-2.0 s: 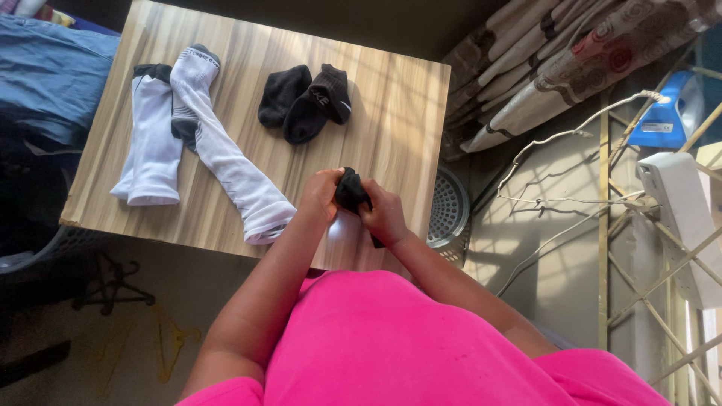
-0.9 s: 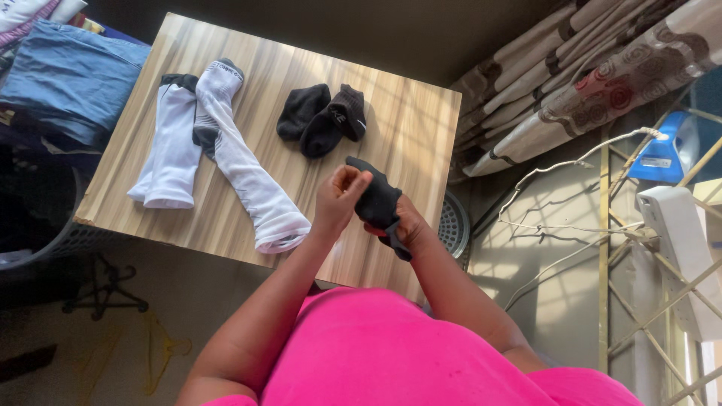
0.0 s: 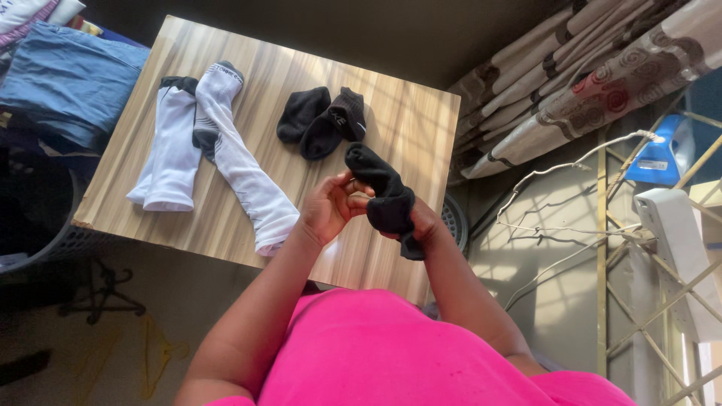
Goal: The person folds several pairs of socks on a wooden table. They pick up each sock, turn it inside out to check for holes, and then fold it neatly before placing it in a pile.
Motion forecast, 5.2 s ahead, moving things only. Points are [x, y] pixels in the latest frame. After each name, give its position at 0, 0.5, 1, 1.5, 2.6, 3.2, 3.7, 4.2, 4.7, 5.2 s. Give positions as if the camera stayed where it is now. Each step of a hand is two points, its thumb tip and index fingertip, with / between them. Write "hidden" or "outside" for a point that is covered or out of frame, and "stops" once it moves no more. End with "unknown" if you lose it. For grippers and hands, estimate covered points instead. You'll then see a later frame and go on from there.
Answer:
plain black sock pair: [386, 198] [390, 202] [382, 215] [351, 177] [234, 178] [191, 168] [207, 164] stops
black Nike sock: [349, 114] [349, 114] [349, 114] [349, 114] [349, 114] [349, 114] [352, 125] [389, 151] [379, 155] [381, 152]
black Nike sock: [307, 120] [307, 120] [307, 120] [307, 120] [307, 120] [320, 116] [397, 154] [480, 208] [416, 223] [425, 217]
left hand: [345, 175]/[362, 176] [369, 204]/[369, 204] [365, 176]/[367, 170] [306, 149]/[305, 141] [154, 142]/[152, 125] [223, 138]/[221, 118] [343, 134]/[344, 124] [350, 98]/[360, 93] [383, 201]/[380, 188] [372, 188]/[373, 180]
right hand: [379, 199]/[374, 198] [376, 214]/[362, 172] [374, 207]/[361, 204] [379, 190]/[375, 189] [252, 158]/[257, 165] [351, 156]/[353, 146] [425, 170]/[438, 160] [500, 169]/[487, 174] [413, 199]/[413, 197] [415, 204]/[418, 187]

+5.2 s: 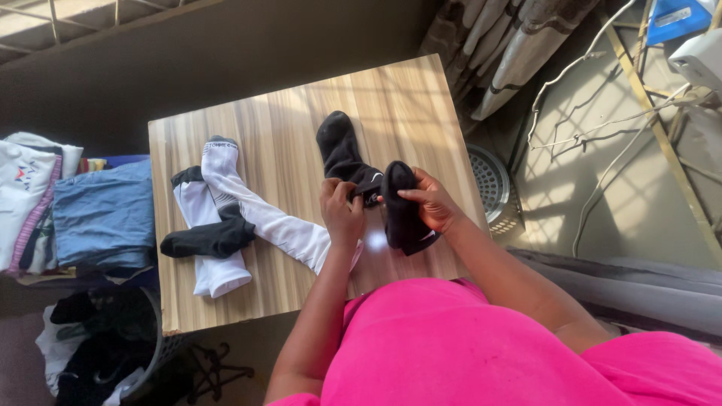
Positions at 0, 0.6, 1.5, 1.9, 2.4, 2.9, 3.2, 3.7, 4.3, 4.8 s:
black Nike sock: [346, 161] [345, 181] [339, 179] [350, 179] [354, 189] [353, 199] [350, 192] [349, 198] [346, 203] [361, 212]
black Nike sock: [404, 211] [374, 244] [371, 241] [371, 241] [359, 250] [347, 260] [340, 265] [308, 267] [312, 269] [297, 277]
left hand: [357, 196]/[353, 189] [345, 192]/[344, 185] [333, 181]/[331, 176] [378, 215]/[374, 208] [343, 180]/[336, 182] [325, 195]/[328, 194] [315, 191]/[318, 183] [329, 188]/[328, 176] [320, 185]/[320, 180] [352, 201]/[356, 199]
right hand: [402, 195]/[398, 177] [358, 201]/[360, 199] [341, 221]/[333, 213] [340, 184]/[336, 173] [332, 185]/[329, 166] [322, 192]/[317, 182] [341, 204]/[335, 193] [323, 253]/[305, 191] [323, 249]/[298, 205] [310, 272]/[305, 207]

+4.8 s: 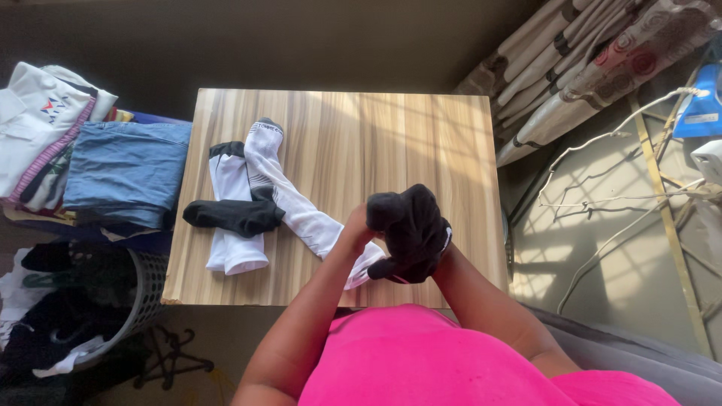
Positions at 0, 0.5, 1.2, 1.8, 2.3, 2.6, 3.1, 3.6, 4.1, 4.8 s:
black Nike sock: [410, 224] [404, 220] [357, 191] [364, 197] [371, 206] [377, 211] [369, 206] [360, 205] [366, 203] [373, 203]
left hand: [386, 213]/[390, 212] [377, 176]/[375, 171] [315, 166]/[314, 161] [298, 184]/[299, 179] [308, 197]/[309, 194] [317, 195]/[316, 194] [319, 193]/[314, 190] [321, 191]/[307, 185] [325, 199]/[311, 194] [337, 208]/[330, 191]
right hand: [363, 271]/[375, 207] [374, 227]/[369, 207] [407, 210]/[402, 185] [444, 193]/[432, 178] [440, 208]/[451, 198] [436, 201]/[444, 199] [472, 200]/[459, 193] [415, 196]/[424, 167] [410, 203]/[419, 189] [432, 194]/[445, 166]

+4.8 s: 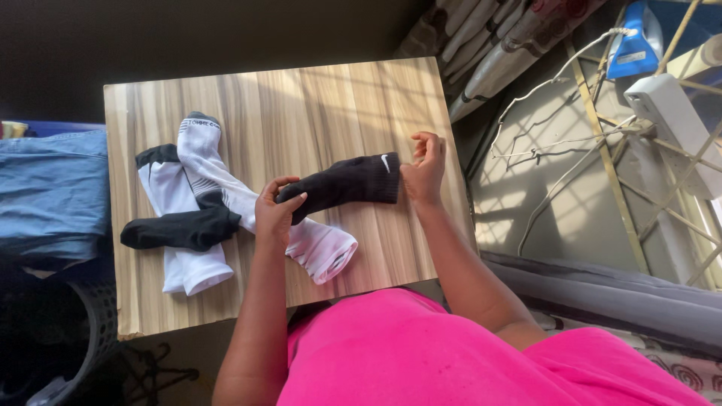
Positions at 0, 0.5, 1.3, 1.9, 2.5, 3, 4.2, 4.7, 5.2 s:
plain black sock pair: [183, 230] [183, 230] [183, 230] [195, 234] [274, 212] [352, 196] [382, 189] [379, 189] [371, 146]
black Nike sock: [343, 184] [322, 187] [310, 158] stops
left hand: [307, 196]/[296, 180] [289, 194]/[284, 180] [297, 186]/[283, 149] [151, 258]/[151, 215] [250, 225]/[241, 216] [334, 213]/[330, 190] [368, 198]/[370, 184] [363, 202]/[362, 185] [334, 155]/[321, 122]
right hand: [402, 166]/[411, 136] [338, 204]/[333, 167] [316, 200]/[315, 161] [216, 251]/[182, 228] [272, 190]/[258, 175] [385, 184]/[376, 164] [404, 183]/[398, 165] [396, 175]/[395, 169] [410, 151]/[416, 124]

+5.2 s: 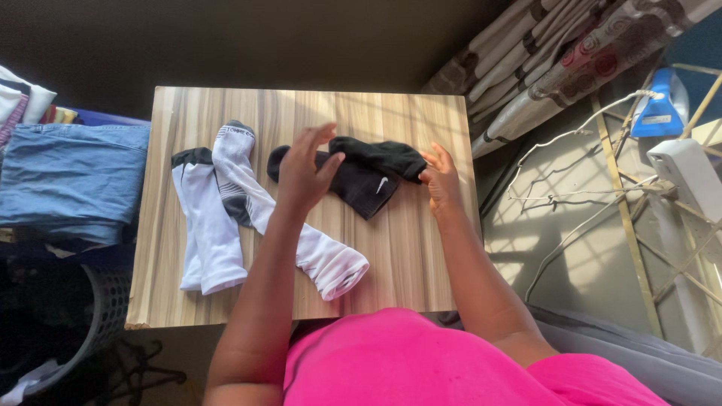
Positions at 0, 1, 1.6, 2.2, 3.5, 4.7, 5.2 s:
plain black sock pair: [381, 157] [364, 146] stops
white sock with black toe: [211, 222] [200, 179] [218, 194] [223, 201] [319, 191] [325, 213] [325, 213]
white sock with black toe: [190, 239] [190, 239] [190, 239] [190, 239] [190, 239] [272, 200] [395, 209]
left hand: [344, 160]/[335, 127] [235, 201]/[187, 185] [234, 206]/[203, 187] [213, 190]/[221, 181] [304, 185]/[291, 165] [284, 198]/[230, 169] [366, 189]/[345, 153]
right hand: [420, 167]/[429, 141] [249, 208]/[257, 147] [220, 255]/[174, 211] [238, 234]/[242, 187] [385, 230]/[368, 193] [307, 238]/[301, 199] [440, 247]/[422, 213]

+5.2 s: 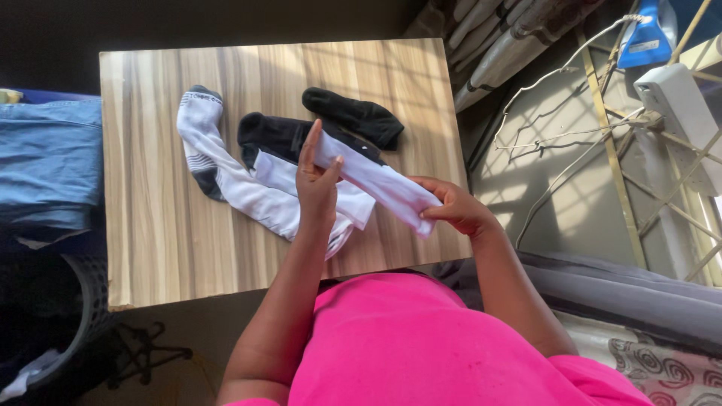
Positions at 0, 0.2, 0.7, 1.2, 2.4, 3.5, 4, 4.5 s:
white sock with black toe: [288, 178] [288, 178] [288, 178] [288, 178] [288, 178] [243, 197] [226, 213] [216, 208]
white sock with black toe: [372, 178] [389, 181] [401, 188] [388, 186] [371, 188] [397, 172] stops
left hand: [342, 161]/[317, 124] [358, 159]/[333, 119] [413, 222]/[398, 174] [397, 227]/[380, 177] [371, 215]/[359, 168] [316, 237]/[302, 190] [300, 223]/[262, 192] [253, 201]/[246, 179]
right hand: [423, 216]/[404, 182] [438, 218]/[423, 184] [439, 221]/[434, 189] [406, 190]/[402, 167] [371, 214]/[377, 170] [333, 224]/[315, 217] [252, 181]/[237, 166] [268, 203]/[271, 166]

